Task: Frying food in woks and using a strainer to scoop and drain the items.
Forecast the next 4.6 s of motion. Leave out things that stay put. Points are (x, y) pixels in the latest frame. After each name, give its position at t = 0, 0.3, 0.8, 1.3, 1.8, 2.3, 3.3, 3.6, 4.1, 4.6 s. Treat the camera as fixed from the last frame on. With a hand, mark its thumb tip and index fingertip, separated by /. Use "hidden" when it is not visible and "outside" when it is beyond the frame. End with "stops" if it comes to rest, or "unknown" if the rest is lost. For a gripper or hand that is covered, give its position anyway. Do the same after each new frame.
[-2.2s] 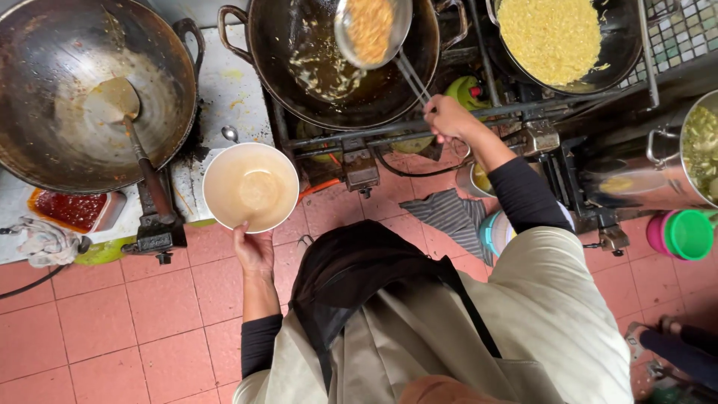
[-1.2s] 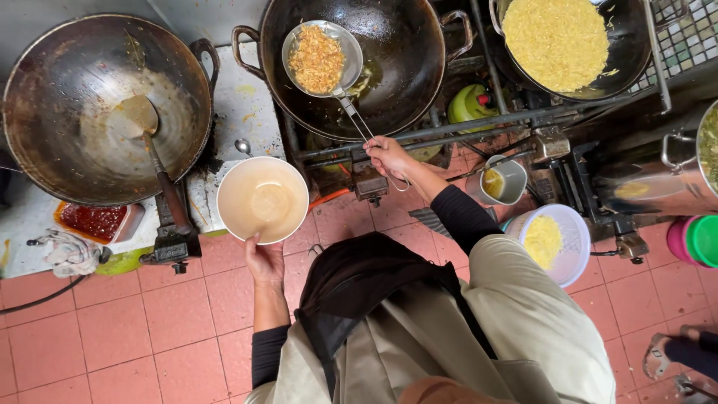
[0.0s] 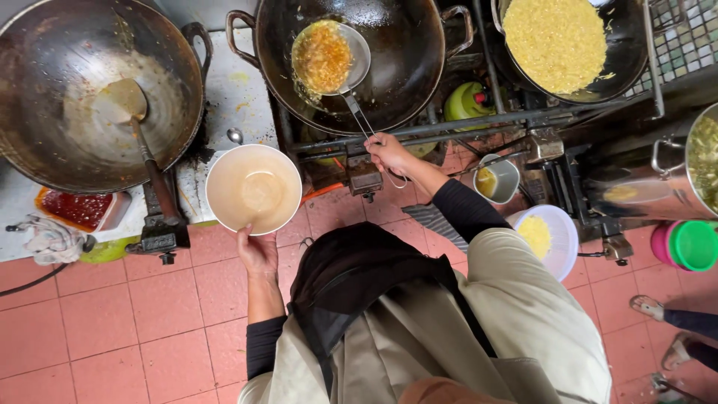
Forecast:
round metal strainer with wire handle: (332, 61) (316, 45) (365, 35) (373, 71) (316, 50) (330, 35) (358, 35) (370, 28) (374, 32) (376, 35)
right hand: (367, 148)/(366, 147) (356, 138)/(354, 137) (410, 125)/(408, 121) (420, 157)/(418, 154) (348, 139)/(348, 139) (369, 134)/(367, 132) (399, 142)/(399, 140) (399, 149)/(399, 146) (391, 153)/(391, 150) (391, 150)/(392, 148)

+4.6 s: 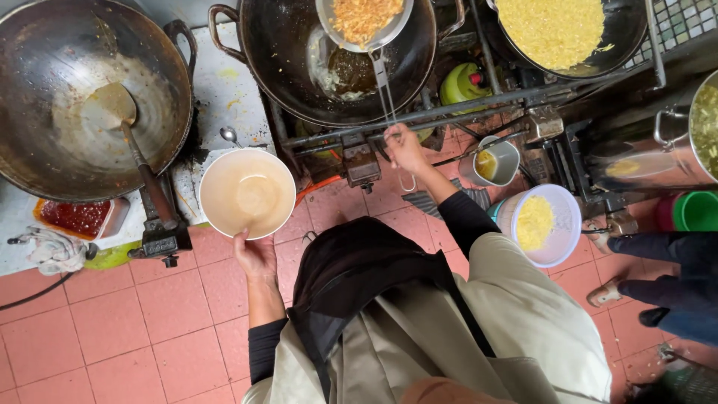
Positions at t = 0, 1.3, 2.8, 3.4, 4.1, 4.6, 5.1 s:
round metal strainer with wire handle: (365, 17) (315, 47) (335, 37) (380, 20) (403, 47) (424, 72) (358, 80)
red paper bowl with cream inside: (248, 194) (250, 197) (241, 189) (216, 193) stops
left hand: (247, 230)/(223, 209) (251, 223)/(232, 221) (246, 209)/(236, 214) (271, 236)/(263, 237) (296, 242)/(291, 236) (405, 215)/(404, 197) (393, 236)/(391, 221)
right hand: (387, 137)/(388, 134) (375, 135)/(373, 136) (363, 149)/(363, 149) (393, 159)/(394, 158) (402, 169)/(404, 169) (421, 131)/(422, 128) (401, 178)/(401, 176)

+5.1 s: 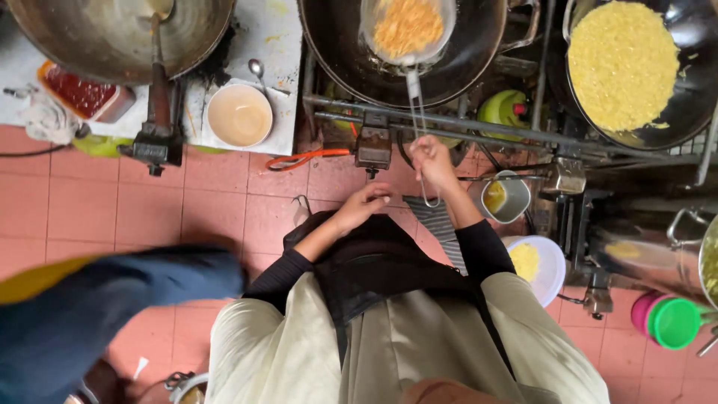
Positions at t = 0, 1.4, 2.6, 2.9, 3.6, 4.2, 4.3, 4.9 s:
round metal strainer with wire handle: (408, 28) (391, 30) (451, 23) (454, 18) (476, 9) (487, 5) (488, 1) (479, 13)
long all-metal spatula: (709, 146) (709, 146) (709, 146) outside (707, 66) outside outside outside
left hand: (386, 201)/(390, 187) (390, 199)/(390, 189) (426, 170)/(425, 173) (442, 162)/(444, 163) (461, 154)/(463, 158) (462, 153)/(463, 156) (462, 153)/(463, 156) (459, 160)/(460, 163)
right hand: (414, 146)/(415, 145) (388, 165)/(392, 164) (682, 160)/outside (676, 138)/(695, 129) (690, 130)/(690, 133) outside outside outside

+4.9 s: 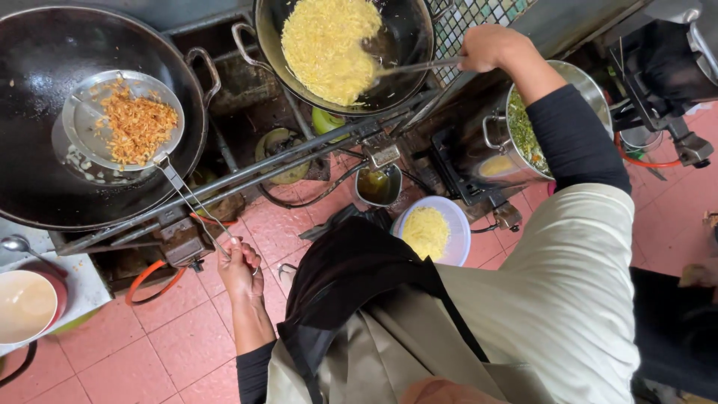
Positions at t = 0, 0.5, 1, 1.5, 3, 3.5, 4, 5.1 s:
round metal strainer with wire handle: (125, 121) (123, 127) (130, 126) (120, 122) (120, 113) (128, 113) (128, 104) (119, 116)
long all-metal spatula: (402, 70) (412, 30) (435, 49) (344, 69) (403, 38) (379, 52) (415, 34) (376, 42)
left hand: (232, 239)/(237, 240) (234, 241)/(237, 241) (234, 243)/(237, 243) (227, 239)/(233, 240) (218, 235)/(223, 236) stops
right hand: (461, 68)/(468, 60) (461, 50)/(462, 51) (488, 26)/(491, 24) (397, 101)/(396, 104) (430, 89)/(435, 88) (415, 93)/(417, 90) (468, 81)/(466, 64) (414, 88)/(416, 81)

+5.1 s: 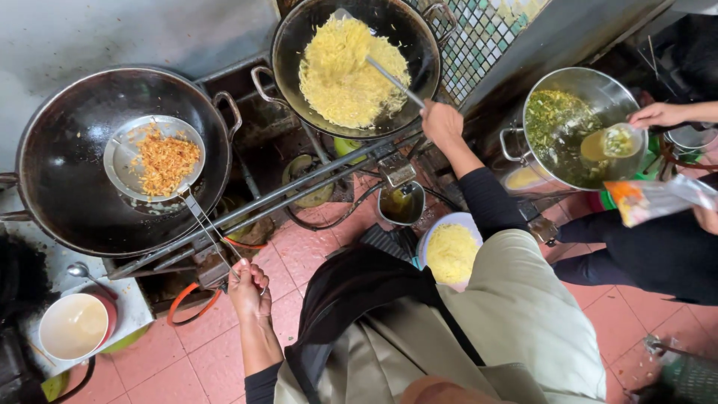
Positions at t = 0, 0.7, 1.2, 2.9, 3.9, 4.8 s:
round metal strainer with wire handle: (155, 159) (163, 145) (164, 152) (139, 159) (152, 153) (154, 152)
long all-metal spatula: (384, 72) (401, 55) (367, 95) hidden (442, 52) (431, 41)
right hand: (422, 112)/(424, 105) (435, 101)/(437, 96) (408, 124)/(408, 120) unknown

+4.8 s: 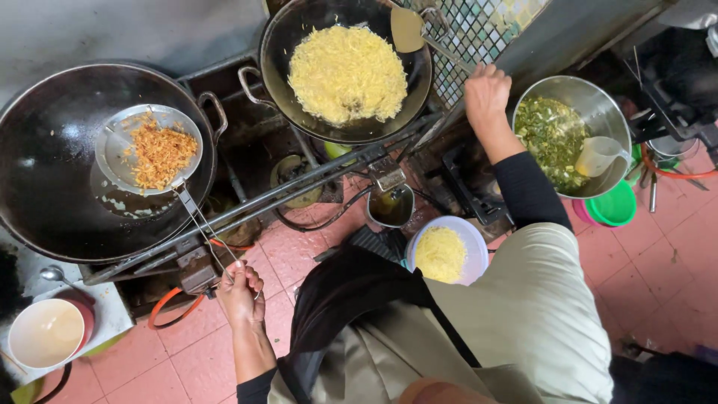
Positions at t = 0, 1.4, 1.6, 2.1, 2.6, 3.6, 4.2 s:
long all-metal spatula: (432, 45) (390, 108) (359, 113) (379, 61) (393, 55) (353, 43) (402, 107)
left hand: (239, 263)/(243, 263) (239, 265)/(241, 265) (236, 267)/(239, 266) (240, 263)/(244, 263) (238, 264)/(242, 262) (235, 268)/(238, 268) (234, 274)/(234, 275)
right hand: (478, 79)/(481, 72) (423, 130)/(428, 129) (397, 135)/(398, 131) (434, 100)/(436, 90) (431, 99)/(433, 87) (401, 75)/(402, 68) (480, 118)/(471, 112)

